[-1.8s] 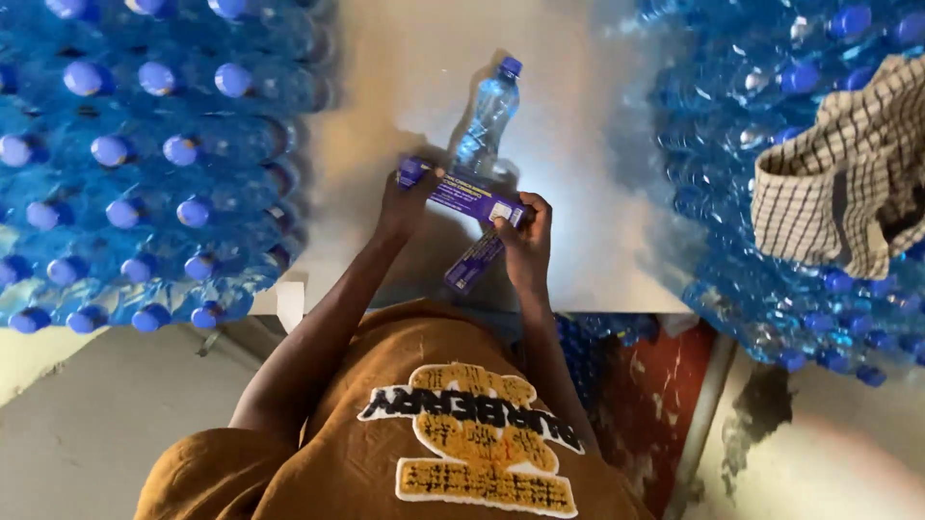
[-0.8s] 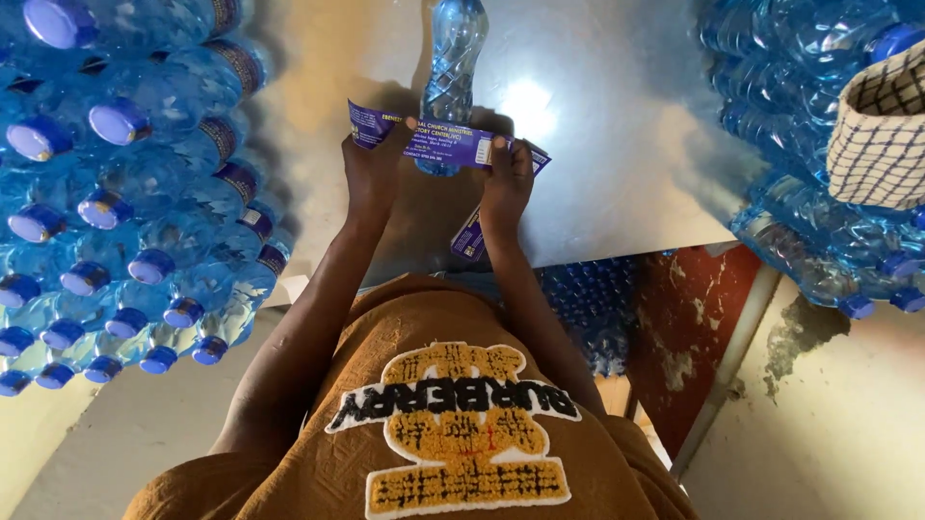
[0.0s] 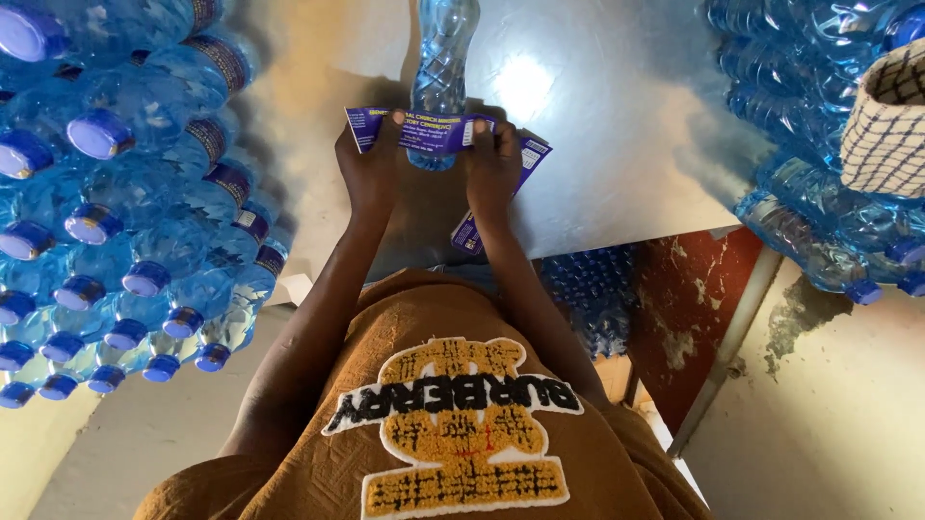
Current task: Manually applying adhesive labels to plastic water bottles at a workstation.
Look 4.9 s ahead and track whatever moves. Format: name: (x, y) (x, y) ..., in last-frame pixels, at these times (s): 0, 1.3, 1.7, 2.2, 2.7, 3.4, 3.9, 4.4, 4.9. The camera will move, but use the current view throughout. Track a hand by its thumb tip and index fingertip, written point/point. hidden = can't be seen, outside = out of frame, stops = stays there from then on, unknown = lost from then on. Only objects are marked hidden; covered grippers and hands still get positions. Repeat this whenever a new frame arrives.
blue plastic water bottle: (439, 69) (396, 115) (443, 242) (454, 335) (257, 184) (236, 183) stops
purple adhesive label: (426, 133) (366, 180) (379, 305) (403, 381) (260, 203) hidden hidden hidden hidden
purple adhesive label: hidden hidden hidden hidden hidden (491, 177) (497, 250) (543, 278) (456, 325)
left hand: (403, 111)/(403, 122) (344, 157)/(339, 151) (411, 332)/(359, 270) (342, 380)/(354, 344) (303, 194)/(224, 178) (311, 239)/(250, 228) (497, 224)/(502, 207) (549, 265)/(557, 253) (430, 325)/(435, 316)
right hand: (482, 117)/(479, 131) (396, 66)/(373, 72) (572, 209)/(432, 189) (567, 314)/(426, 337) (316, 262)/(326, 192) (530, 135)/(547, 137) (564, 222)/(553, 216) (579, 293)/(574, 272) (466, 335)/(481, 304)

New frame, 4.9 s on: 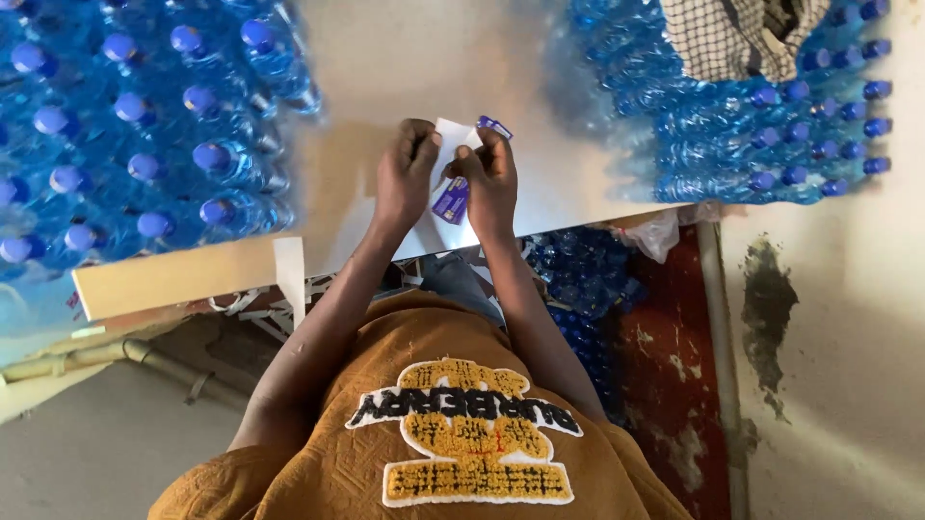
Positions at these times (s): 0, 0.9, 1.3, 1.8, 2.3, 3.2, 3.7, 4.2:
blue plastic water bottle: hidden hidden hidden hidden (569, 6) (427, 104) stops
purple adhesive label: (452, 147) (414, 177) (510, 165) (687, 140) (618, 156) (436, 89) (419, 115) (409, 117)
left hand: (432, 137)/(436, 137) (425, 188)/(411, 161) (321, 217)/(319, 234) (528, 92)/(519, 68) outside (422, 77)/(420, 83) (406, 119)/(398, 117) (400, 116)/(393, 113)
right hand: (462, 148)/(471, 131) (411, 185)/(413, 177) (581, 137)/(585, 149) (694, 189)/(680, 191) (638, 181)/(627, 173) (471, 113)/(484, 97) (468, 106)/(464, 119) (462, 110)/(460, 128)

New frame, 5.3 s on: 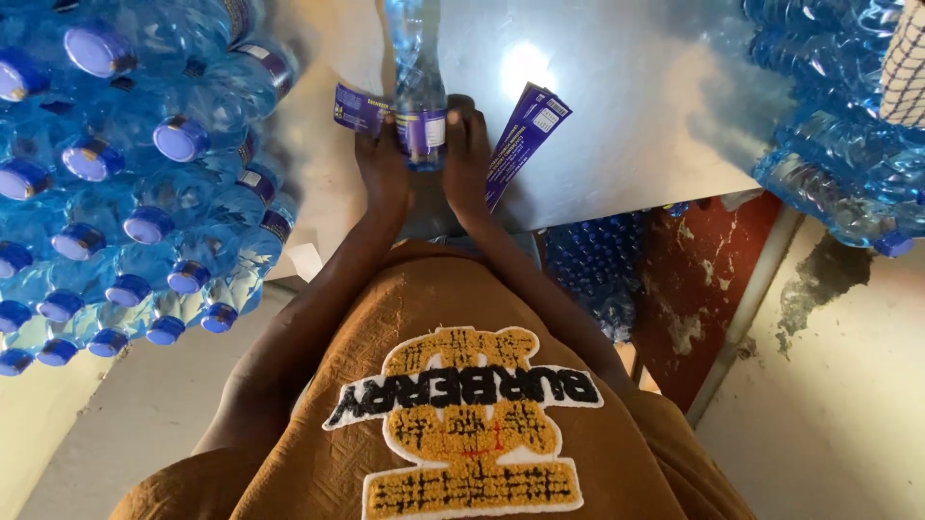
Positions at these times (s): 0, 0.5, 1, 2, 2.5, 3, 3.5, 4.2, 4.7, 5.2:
blue plastic water bottle: (416, 75) (404, 80) (452, 89) (434, 146) (281, 110) (265, 101) stops
purple adhesive label: (405, 127) (386, 143) (380, 184) (370, 246) hidden hidden hidden hidden hidden hidden
purple adhesive label: hidden hidden hidden hidden hidden (498, 176) (500, 216) (530, 264) (463, 291) (330, 382)
left hand: (387, 117)/(385, 103) (369, 126)/(387, 127) (393, 185)/(393, 138) (325, 238)/(341, 218) (295, 190)/(261, 154) (352, 186)/(350, 168) (466, 191)/(465, 162) (556, 272)/(556, 268) (443, 289)/(437, 279) (289, 404)/(292, 371)
right hand: (454, 112)/(444, 119) (405, 143)/(396, 100) (502, 95)/(402, 69) (395, 227)/(403, 174) (258, 183)/(255, 129) (540, 118)/(571, 96) (569, 149)/(573, 119) (581, 244)/(573, 229) (499, 318)/(506, 291) (470, 279)/(471, 263)

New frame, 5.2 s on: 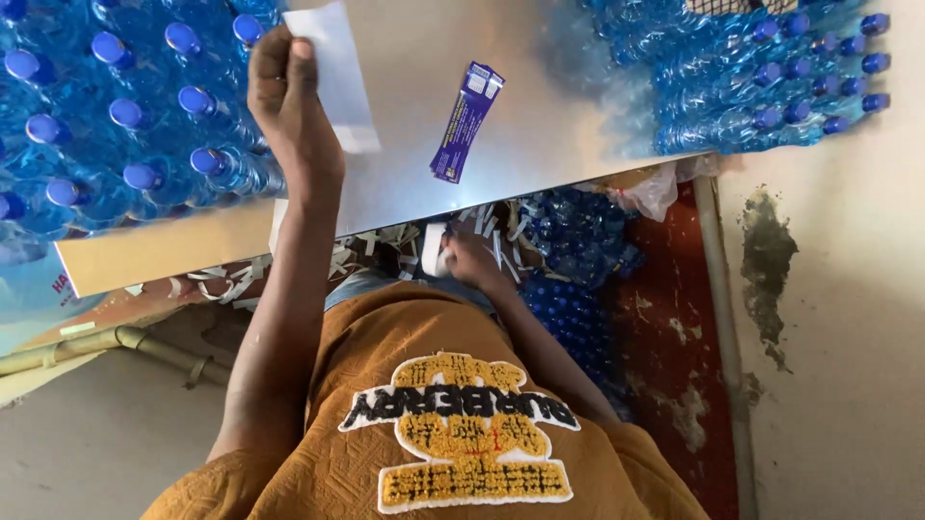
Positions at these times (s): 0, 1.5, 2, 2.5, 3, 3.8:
blue plastic water bottle: hidden hidden hidden (408, 11) outside outside
purple adhesive label: (335, 75) (712, 196) (608, 182) outside (412, 56) (399, 56)
left hand: (301, 50)/(306, 37) (577, 52)/(564, 23) unknown
right hand: (447, 258)/(446, 249) (694, 215)/(676, 217) (627, 190)/(640, 190) (531, 12)/(528, 20) (456, 37)/(456, 47) (445, 22)/(444, 37)

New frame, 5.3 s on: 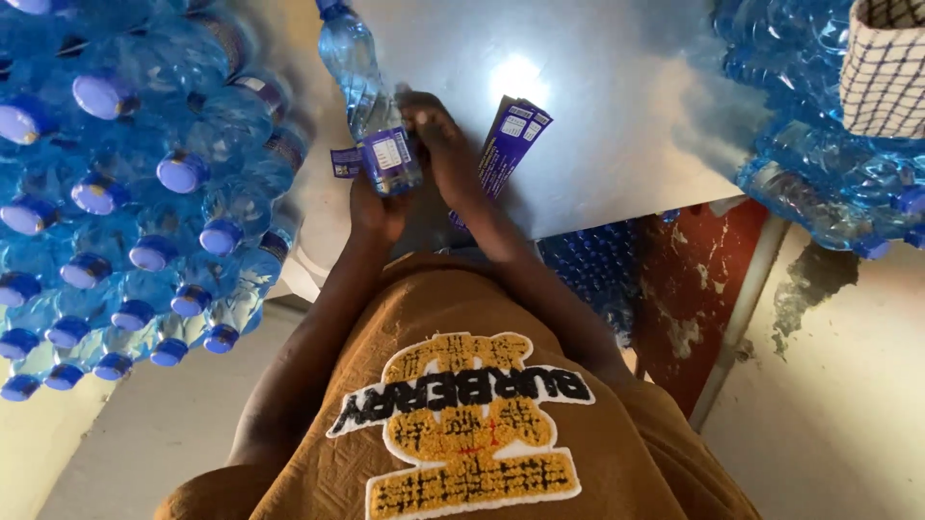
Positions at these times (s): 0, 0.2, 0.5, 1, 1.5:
blue plastic water bottle: (367, 98) (366, 104) (376, 131) (442, 202) (440, 285)
purple adhesive label: (379, 153) (373, 159) (376, 182) (396, 234) (410, 297)
left hand: (374, 155)/(385, 150) (380, 155)/(386, 151) (365, 175)/(375, 176) (424, 241)/(408, 205) (392, 291)/(388, 254)
right hand: (411, 123)/(401, 115) (392, 152)/(368, 123) (347, 109)/(375, 56) (510, 162)/(429, 141) (471, 254)/(423, 215)

